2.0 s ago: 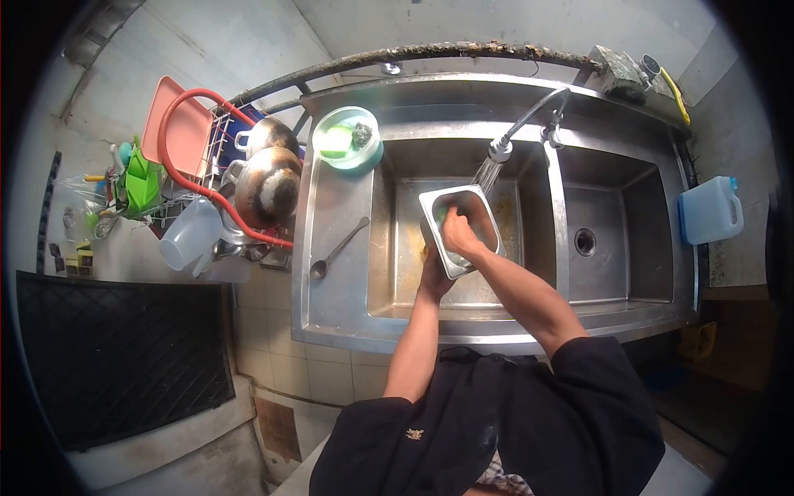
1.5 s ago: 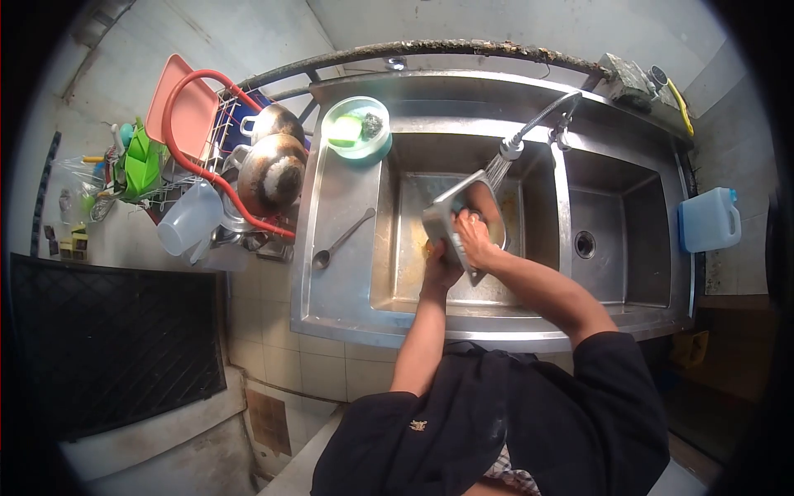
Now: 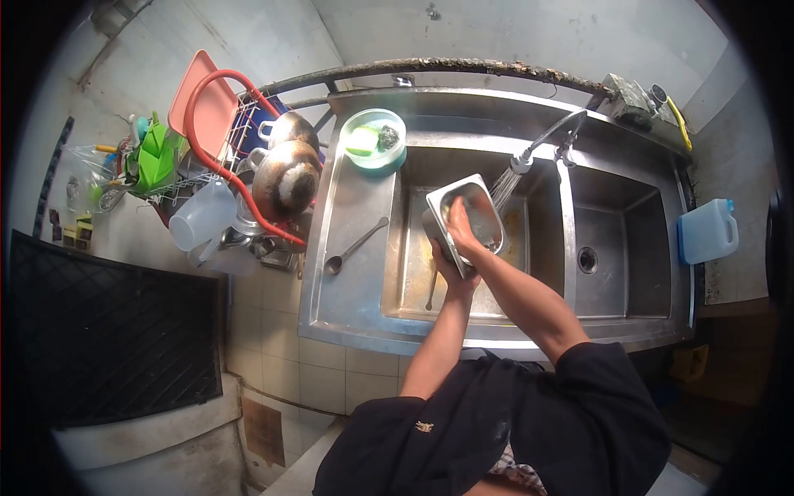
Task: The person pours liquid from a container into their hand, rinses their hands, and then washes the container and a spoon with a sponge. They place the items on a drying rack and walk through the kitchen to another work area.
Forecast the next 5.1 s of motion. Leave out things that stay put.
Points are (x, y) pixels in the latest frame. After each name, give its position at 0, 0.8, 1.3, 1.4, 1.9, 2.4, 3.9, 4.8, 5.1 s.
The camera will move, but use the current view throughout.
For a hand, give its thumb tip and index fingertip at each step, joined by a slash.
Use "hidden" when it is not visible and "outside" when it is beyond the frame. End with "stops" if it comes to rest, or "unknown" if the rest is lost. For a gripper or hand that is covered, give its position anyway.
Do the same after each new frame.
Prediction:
square stainless steel container: (464, 223) (477, 235) (484, 238) (488, 223) (463, 243) (480, 205) (484, 197) (518, 195) (515, 195)
green and yellow sponge: hidden hidden (475, 205) (471, 216) (430, 180) (387, 138) stops
left hand: (429, 241)/(451, 221) (437, 215)/(472, 217) (463, 214)/(463, 226) (450, 214)/(458, 224) (437, 240)/(444, 248) (482, 196)/(469, 207) (456, 200)/(463, 209) (519, 205)/(503, 174) (509, 186)/(488, 183)
right hand: (437, 212)/(451, 199) (496, 221)/(497, 207) (477, 213)/(483, 199) (473, 233)/(471, 222) (430, 181)/(436, 166) (488, 200)/(490, 189) (507, 199)/(515, 203) (524, 202)/(515, 192) (498, 215)/(499, 212)

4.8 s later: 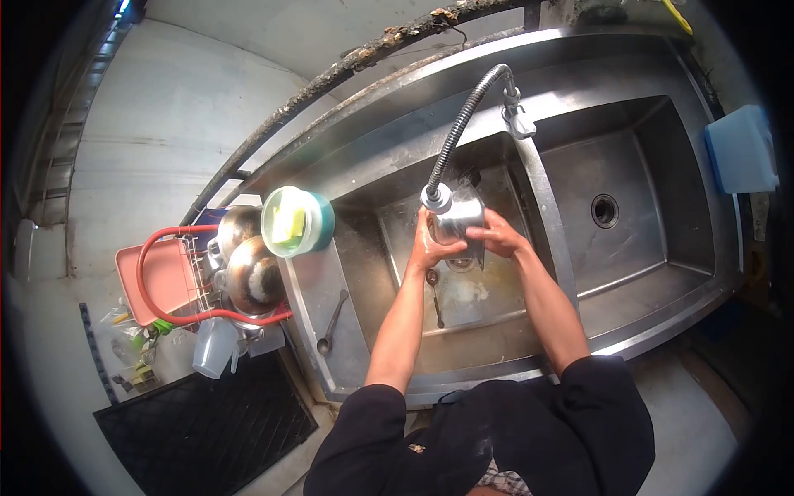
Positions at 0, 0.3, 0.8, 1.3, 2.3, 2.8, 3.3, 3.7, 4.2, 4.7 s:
square stainless steel container: (459, 226) (463, 215) (426, 222) (455, 232) (444, 210) (461, 220) (462, 218) (463, 227) (445, 216) (422, 222)
left hand: (464, 242)/(435, 201) (441, 222)/(425, 212) (420, 232)/(416, 216) (443, 246)/(442, 226) (478, 265)/(459, 231) (458, 271)/(467, 228) (464, 259)/(473, 244) (441, 207)/(445, 209) (419, 221)/(439, 204) (393, 236)/(412, 230)
right hand: (466, 239)/(456, 220) (450, 249)/(452, 243) (452, 239)/(453, 236) (460, 212)/(458, 194) (463, 207)/(470, 202) (480, 219)/(481, 208) (481, 212)/(484, 211) (469, 204)/(473, 189) (437, 227)/(434, 211) (446, 197)/(451, 183)

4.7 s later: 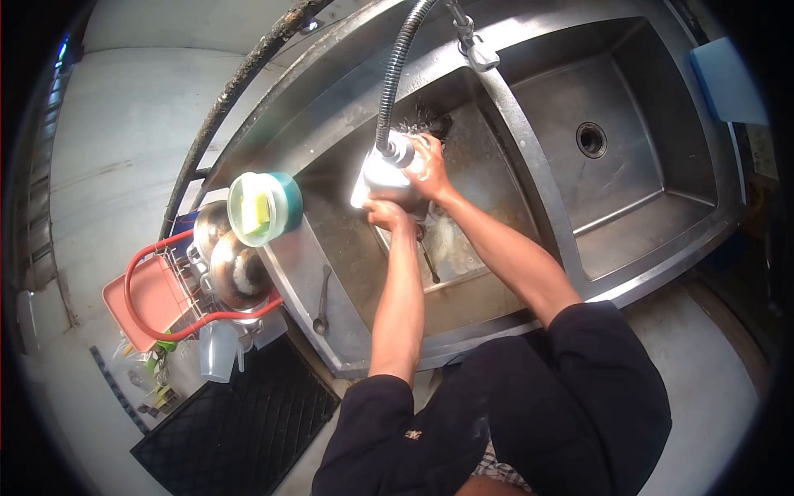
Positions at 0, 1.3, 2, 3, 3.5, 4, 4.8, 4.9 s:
square stainless steel container: (390, 180) (442, 160) (439, 179) (437, 219) (430, 172) (405, 188) (417, 173) (422, 191)
left hand: (361, 201)/(382, 189) (459, 203)/(448, 188) (428, 151)/(421, 142) (407, 188)/(407, 207) (454, 210)/(444, 199) (442, 199)/(445, 179) (437, 213)/(423, 206) (431, 212)/(418, 211)
right hand: (409, 148)/(413, 132) (468, 165)/(466, 145) (453, 170)/(454, 163) (440, 169)/(441, 177) (452, 154)/(444, 158) (438, 192)/(429, 150) (438, 173)/(445, 152) (438, 174)/(444, 180)

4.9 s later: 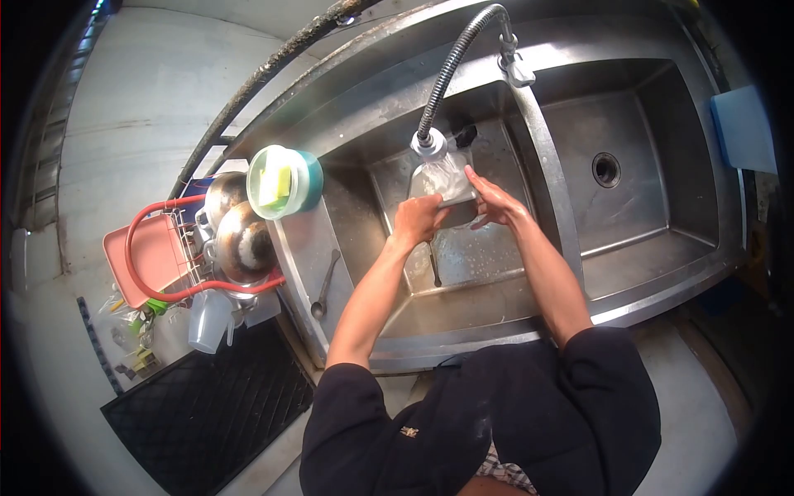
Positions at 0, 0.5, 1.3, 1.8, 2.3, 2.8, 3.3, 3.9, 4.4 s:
square stainless steel container: (444, 190) (458, 226) (429, 179) (437, 223) (452, 200) (436, 175) (420, 188) (334, 285) (309, 341)
left hand: (450, 211)/(437, 208) (471, 219)/(453, 217) (439, 231)/(431, 194) (418, 191)/(414, 204) (469, 227)/(458, 231) (434, 224)/(429, 210) (414, 169)/(411, 179) (326, 308)/(339, 293) (304, 358)/(315, 348)
right hand: (464, 176)/(466, 184) (493, 196)/(477, 225) (456, 177)/(452, 154) (470, 189)/(465, 215) (469, 195)/(459, 211) (459, 187)/(454, 163) (419, 163)/(414, 154) (445, 127)/(446, 133) (416, 223)/(417, 232)

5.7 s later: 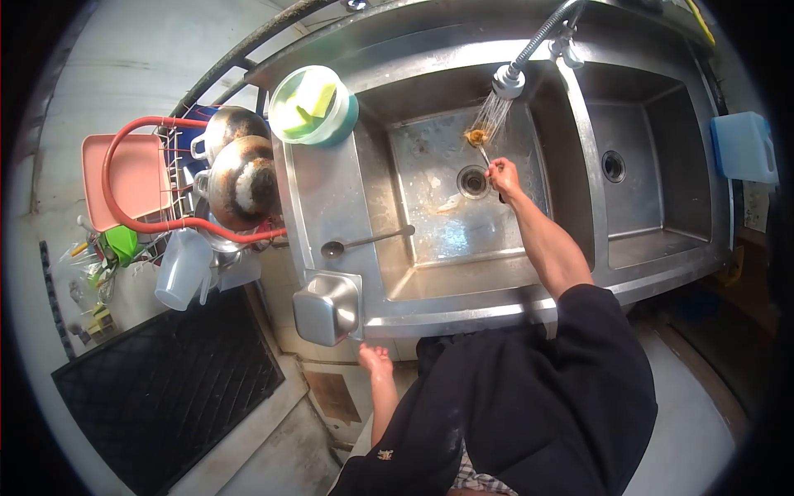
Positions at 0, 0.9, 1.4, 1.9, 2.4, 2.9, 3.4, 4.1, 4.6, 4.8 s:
green and yellow sponge: (320, 99) (320, 99) (320, 99) (312, 100) (452, 166) (481, 159) (501, 161) (494, 181) (486, 177) (507, 162)
long-handled metal spoon: (488, 164) (489, 166) (459, 173) (437, 218) (452, 211) (466, 207) (469, 198) (480, 205) (484, 214) (484, 222)
left hand: (366, 346)/(364, 340) (481, 176)/(480, 178) (462, 158)/(467, 172) (439, 206)/(449, 205) (461, 196)/(469, 196) (476, 201)/(483, 201) (467, 201)/(465, 201) (484, 212)/(486, 212) (485, 205)/(490, 215) (489, 215)/(492, 226)
right hand: (489, 163)/(489, 162) (491, 166)/(481, 170) (477, 114)/(475, 106) (313, 103)/(313, 100) (463, 182)/(454, 168) (488, 168)/(485, 153) (508, 169)/(509, 154) (501, 187)/(499, 177) (506, 167)/(494, 162) (504, 159)/(500, 152)

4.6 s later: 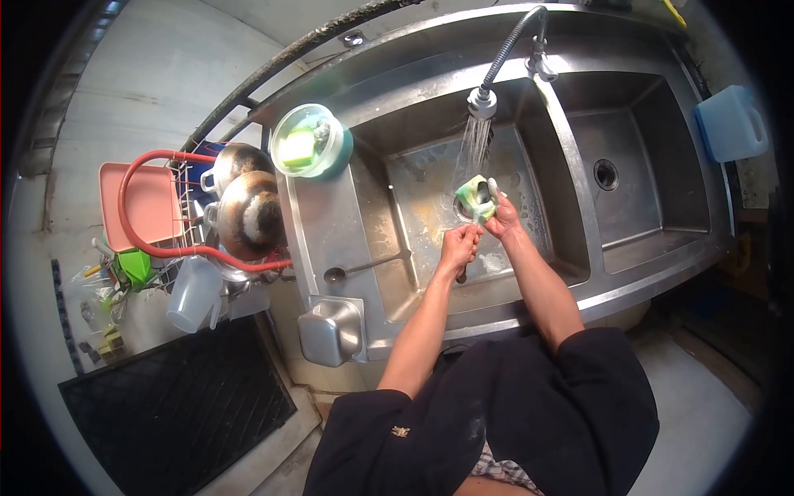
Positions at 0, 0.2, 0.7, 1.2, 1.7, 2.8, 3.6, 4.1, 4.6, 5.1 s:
green and yellow sponge: (475, 197) (494, 181) (486, 180) (487, 198) (485, 203) (410, 178) (431, 184) (293, 136) (313, 142) (313, 142)
long-handled metal spoon: (473, 232) (473, 239) (471, 229) (474, 223) (476, 225) (475, 163) (466, 141) (476, 177) (500, 176) (490, 174)
left hand: (474, 223)/(480, 233) (477, 232)/(482, 243) (477, 223)/(482, 229) (473, 226)/(475, 228) (474, 230)/(476, 233) (478, 159)/(482, 168) (435, 191)/(416, 182) (312, 146)/(290, 139) (495, 116)/(495, 114) (473, 138)/(470, 137)
right hand: (492, 185)/(480, 182) (488, 178)/(485, 172) (474, 173)/(471, 177) (488, 205)/(484, 196) (494, 206)/(486, 194) (478, 121)/(469, 129) (462, 118)/(466, 114) (469, 151)/(471, 156) (495, 147)/(493, 156) (482, 148)/(483, 152)

